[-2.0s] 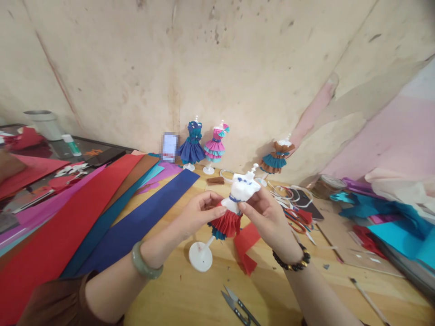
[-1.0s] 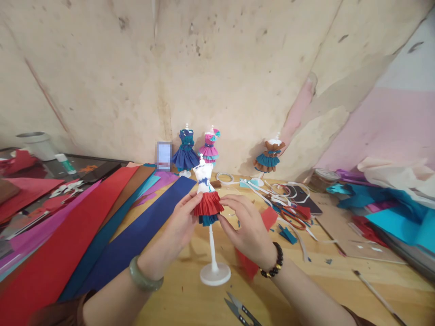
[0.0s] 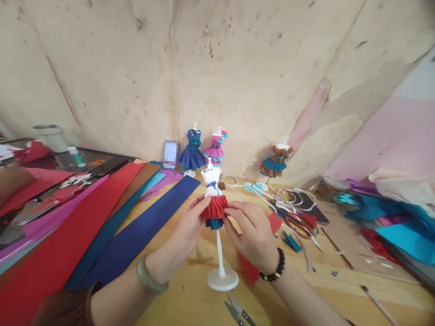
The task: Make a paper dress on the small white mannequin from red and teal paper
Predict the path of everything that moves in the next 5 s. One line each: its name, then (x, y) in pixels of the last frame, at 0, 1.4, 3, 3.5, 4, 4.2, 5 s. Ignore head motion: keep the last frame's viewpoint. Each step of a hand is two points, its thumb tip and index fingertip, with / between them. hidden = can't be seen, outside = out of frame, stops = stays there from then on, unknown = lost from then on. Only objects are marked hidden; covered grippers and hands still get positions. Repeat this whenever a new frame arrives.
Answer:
small white mannequin with red and teal skirt: (215, 208) (215, 211) (228, 237) (212, 218) (206, 211) (210, 217) (221, 232)
black thread snips: (240, 312) (240, 312) (240, 312) (232, 310) (256, 301) (263, 288) (250, 274)
left hand: (213, 196)/(211, 197) (217, 199)/(213, 196) (232, 216)/(230, 205) (219, 199)/(220, 203) (210, 190)/(210, 197) (216, 195)/(215, 201) (230, 206)/(226, 217)
right hand: (228, 216)/(223, 213) (226, 216)/(219, 200) (235, 202)/(224, 207) (237, 297)/(244, 297) (258, 301)/(253, 310) (262, 272)/(255, 282) (235, 255)/(248, 257)

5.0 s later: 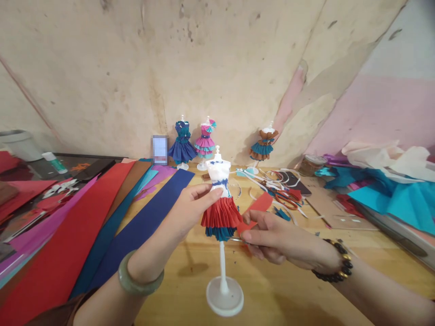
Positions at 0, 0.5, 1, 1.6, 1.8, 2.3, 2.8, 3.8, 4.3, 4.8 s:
small white mannequin with red and teal skirt: (221, 213) (223, 214) (223, 214) (220, 212) (218, 210) (218, 211) (218, 212) (214, 207) (210, 200) (201, 194)
black thread snips: (250, 241) (247, 239) (246, 242) (245, 240) (244, 240) (236, 234) (232, 234) (253, 234) (239, 249) (277, 276)
left hand: (226, 189)/(224, 199) (228, 191)/(227, 200) (227, 191)/(227, 200) (225, 191)/(226, 201) (222, 190)/(223, 200) (220, 191)/(220, 203) (220, 191)/(219, 206) (215, 185)/(213, 200) (210, 181)/(207, 196) (199, 176)/(199, 182)
right hand: (236, 230)/(246, 231) (234, 232)/(237, 231) (234, 239)/(240, 232) (237, 229)/(247, 229) (236, 230)/(248, 232) (228, 230)/(244, 228) (225, 232)/(236, 226) (237, 240)/(241, 229) (221, 253)/(226, 264) (267, 283)/(251, 271)

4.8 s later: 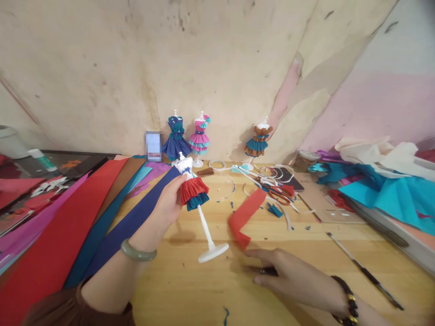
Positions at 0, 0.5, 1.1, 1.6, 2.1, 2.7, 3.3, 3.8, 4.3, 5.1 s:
small white mannequin with red and teal skirt: (193, 191) (194, 182) (193, 181) (190, 178) (189, 177) (191, 185) stops
black thread snips: (265, 270) (276, 229) (274, 229) (274, 228) (275, 228) (275, 231) (283, 235) stops
short red paper strip: (245, 215) (245, 215) (245, 215) (245, 215) (245, 215) (245, 215) (248, 215) (235, 220) (229, 223) (228, 223)
left hand: (191, 173)/(191, 179) (195, 171)/(196, 168) (199, 176)/(194, 168) (201, 180)/(191, 170) (200, 179)/(190, 168) (180, 192)/(173, 177) (169, 199)/(171, 210) (174, 203)/(177, 204) (172, 202)/(173, 203) (169, 198)/(169, 203)
right hand: (256, 277)/(242, 265) (272, 228)/(269, 227) (273, 229)/(268, 229) (273, 228)/(268, 228) (274, 228)/(269, 228) (275, 234)/(271, 232) (249, 235)/(239, 228) (226, 216)/(219, 218) (220, 232)/(215, 230) (222, 230)/(217, 231)

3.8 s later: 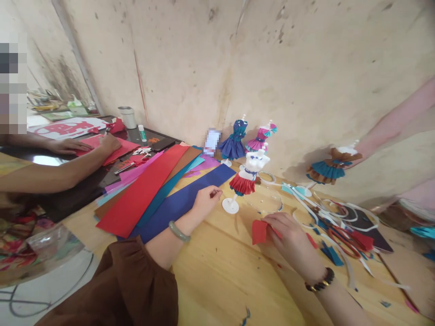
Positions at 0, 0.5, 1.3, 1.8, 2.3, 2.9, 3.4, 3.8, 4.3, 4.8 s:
short red paper strip: (279, 235) (268, 235) (267, 234) (272, 235) stops
long teal paper strip: (158, 197) (158, 197) (158, 197) (158, 197) (158, 197) (158, 197) (158, 197) (158, 197) (158, 197) (174, 178)
left hand: (221, 193)/(223, 194) (220, 191)/(220, 192) (218, 186)/(215, 191) (211, 196)/(203, 183) (208, 193)/(204, 186) (208, 193)/(204, 187) (207, 193)/(204, 187) (208, 194)/(203, 186) (195, 183)/(197, 175) (167, 177)/(165, 170)
right hand: (270, 225)/(260, 224) (258, 238)/(251, 234) (258, 238)/(252, 235) (260, 239)/(252, 235) (260, 238)/(252, 235) (259, 237)/(250, 233) (262, 238)/(250, 233) (260, 237)/(250, 232) (257, 235)/(248, 231) (256, 234)/(247, 230)

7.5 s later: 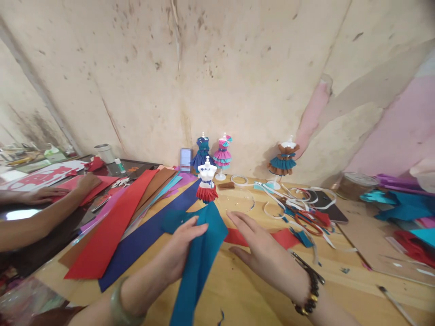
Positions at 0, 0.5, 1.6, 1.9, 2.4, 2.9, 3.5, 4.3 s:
long teal paper strip: (206, 234) (239, 224) (263, 227) (247, 229) (237, 230) (241, 236) (248, 242) (252, 246)
left hand: (208, 223)/(212, 217) (227, 224)/(225, 213) (228, 235)/(213, 227) (220, 232)/(207, 225) (217, 233)/(206, 226) (203, 236)/(198, 230) (197, 244)/(196, 245) (214, 233)/(212, 233)
right hand: (240, 243)/(226, 214) (249, 225)/(238, 213) (333, 181)/(336, 175) (319, 189)/(328, 183) (313, 192)/(314, 190) (311, 210)/(313, 211) (317, 216)/(316, 221) (302, 214)/(302, 215)

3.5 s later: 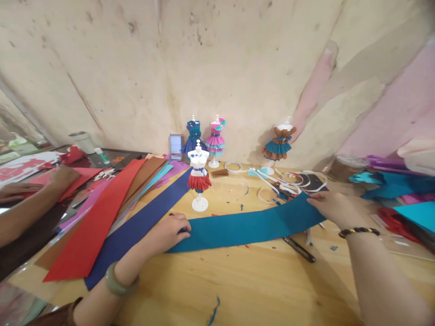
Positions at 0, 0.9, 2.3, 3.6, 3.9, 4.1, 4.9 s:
left hand: (190, 235)/(189, 236) (207, 223)/(206, 223) (228, 236)/(229, 239) (228, 240)/(229, 244) (229, 240)/(229, 245) (229, 241)/(230, 243) (211, 213)/(217, 217)
right hand: (309, 199)/(308, 204) (295, 198)/(295, 199) (238, 190)/(236, 194) (216, 175)/(216, 170) (220, 176)/(220, 170) (218, 178)/(219, 173) (223, 171)/(227, 162)

